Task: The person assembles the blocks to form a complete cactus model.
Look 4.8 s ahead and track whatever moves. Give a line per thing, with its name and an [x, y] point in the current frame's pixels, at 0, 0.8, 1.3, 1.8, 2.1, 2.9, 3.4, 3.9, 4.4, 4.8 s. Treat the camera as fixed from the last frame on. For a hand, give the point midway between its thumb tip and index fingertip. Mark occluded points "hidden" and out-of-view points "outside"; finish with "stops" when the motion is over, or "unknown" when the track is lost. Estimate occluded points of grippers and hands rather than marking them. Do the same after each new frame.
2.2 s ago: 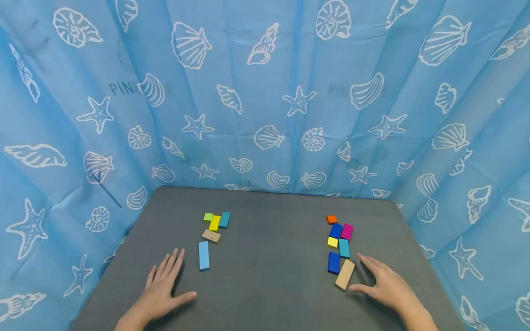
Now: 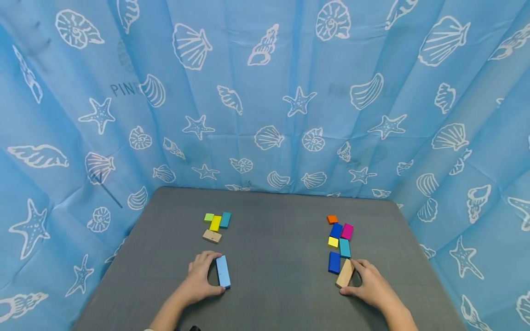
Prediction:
long light blue block: [223, 272] [246, 281] [264, 286] [274, 290] stops
long natural wood block: [344, 273] [344, 273] [344, 273] [345, 273] [345, 274] [322, 261] [304, 256] [288, 254] [277, 256] [274, 256]
left hand: [229, 271] [254, 280] [272, 285] [281, 290] stops
right hand: [350, 275] [349, 275] [350, 275] [349, 276] [349, 276] [327, 262] [308, 258] [294, 255] [282, 255] [279, 257]

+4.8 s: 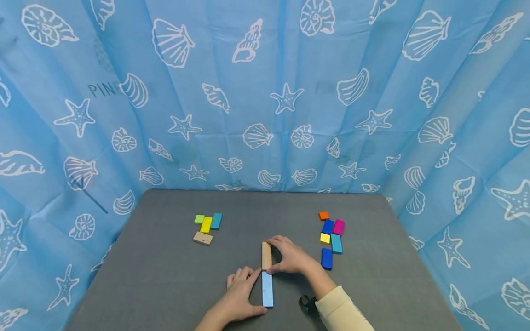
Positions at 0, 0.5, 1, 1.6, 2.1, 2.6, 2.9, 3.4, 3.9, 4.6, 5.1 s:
small yellow square block: [325, 238] [325, 238] [325, 238] [325, 238] [325, 238] [325, 238] [325, 238] [325, 238] [324, 237] [321, 235] [309, 230]
left hand: [271, 290] [271, 285] [276, 276] stops
right hand: [271, 256] [271, 253] [275, 248] [293, 241] [301, 242] [311, 239] [318, 235] [328, 235] [329, 239] [326, 238] [313, 232]

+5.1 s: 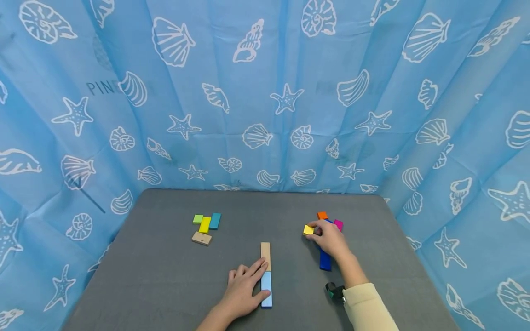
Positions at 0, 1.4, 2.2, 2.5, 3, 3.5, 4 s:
small yellow square block: [308, 230] [273, 231] [265, 237] stops
right hand: [312, 232] [278, 232] [269, 238] [269, 239] [275, 237] [283, 241] [297, 244]

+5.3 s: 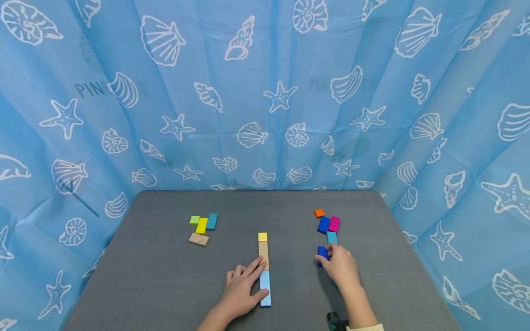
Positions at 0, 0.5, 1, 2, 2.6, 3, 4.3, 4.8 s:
dark blue rectangular block: [322, 255] [322, 253] [313, 250] [285, 248] [278, 249] stops
right hand: [327, 254] [328, 259] [319, 252] [290, 247] [283, 249] [281, 250] [311, 237] [324, 236]

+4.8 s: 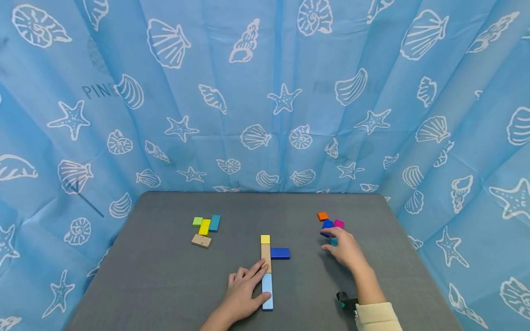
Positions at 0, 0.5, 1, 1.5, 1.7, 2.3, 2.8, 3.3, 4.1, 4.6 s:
teal rectangular block: [335, 242] [335, 242] [335, 243] [333, 244] [327, 240] [309, 238] [303, 235] [292, 234] [285, 237] [285, 239]
right hand: [327, 239] [336, 242] [339, 245] [337, 245] [331, 241] [314, 238] [307, 236] [296, 234] [289, 238] [289, 239]

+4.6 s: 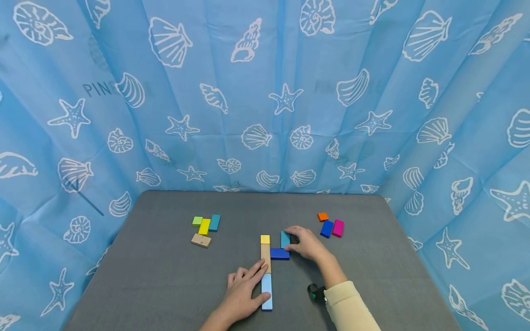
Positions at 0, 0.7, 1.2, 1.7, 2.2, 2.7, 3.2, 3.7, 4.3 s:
right hand: [289, 239] [299, 233] [310, 230] [323, 228] [335, 229] [342, 228] [344, 227] [347, 230] [337, 226]

